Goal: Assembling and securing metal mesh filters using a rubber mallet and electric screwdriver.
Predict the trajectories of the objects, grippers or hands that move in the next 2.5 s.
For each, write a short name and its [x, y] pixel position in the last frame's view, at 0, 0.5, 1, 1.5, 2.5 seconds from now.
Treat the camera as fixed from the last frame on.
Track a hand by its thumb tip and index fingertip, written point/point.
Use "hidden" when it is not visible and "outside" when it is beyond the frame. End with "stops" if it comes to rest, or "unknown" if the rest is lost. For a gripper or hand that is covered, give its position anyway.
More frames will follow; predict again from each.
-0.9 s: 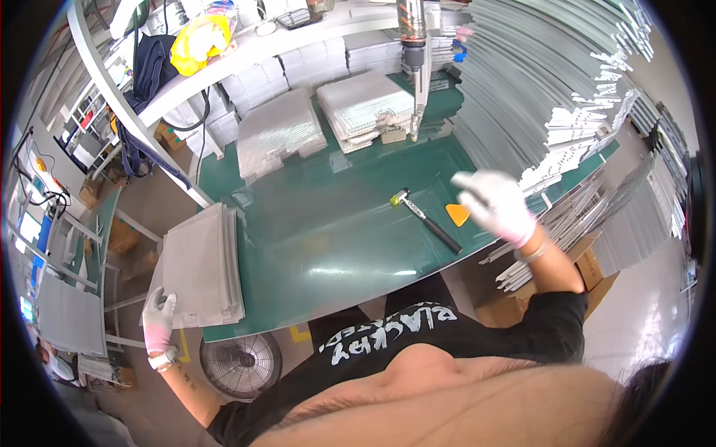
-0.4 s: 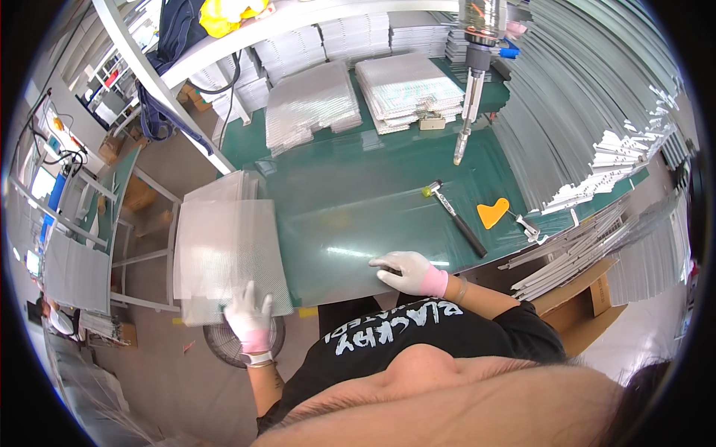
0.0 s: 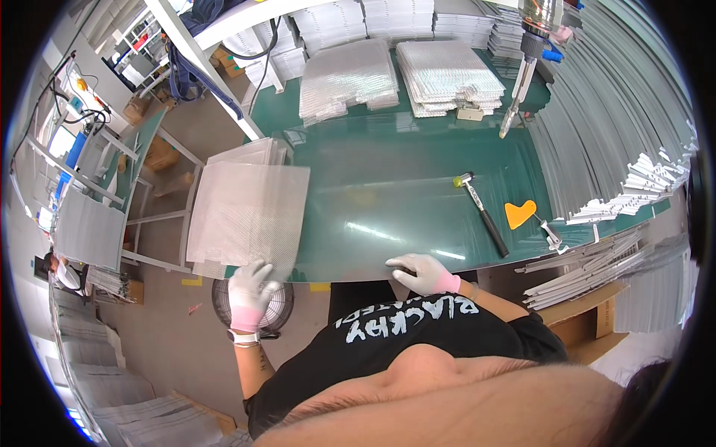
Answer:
fine metal mesh sheet with notch: [252, 220] [352, 202] [387, 181] stops
coarse metal mesh sheet with notch: [348, 77] [348, 77] [348, 77] [348, 77] [370, 144]
left hand: [273, 285]/[263, 266] [375, 289]/[375, 272] [335, 116]/[317, 109] [305, 85]/[277, 64] [314, 218]/[306, 183]
right hand: [398, 274]/[390, 264] [412, 228]/[400, 219] [435, 211]/[432, 192] [435, 210]/[432, 195] [461, 173]/[446, 163]

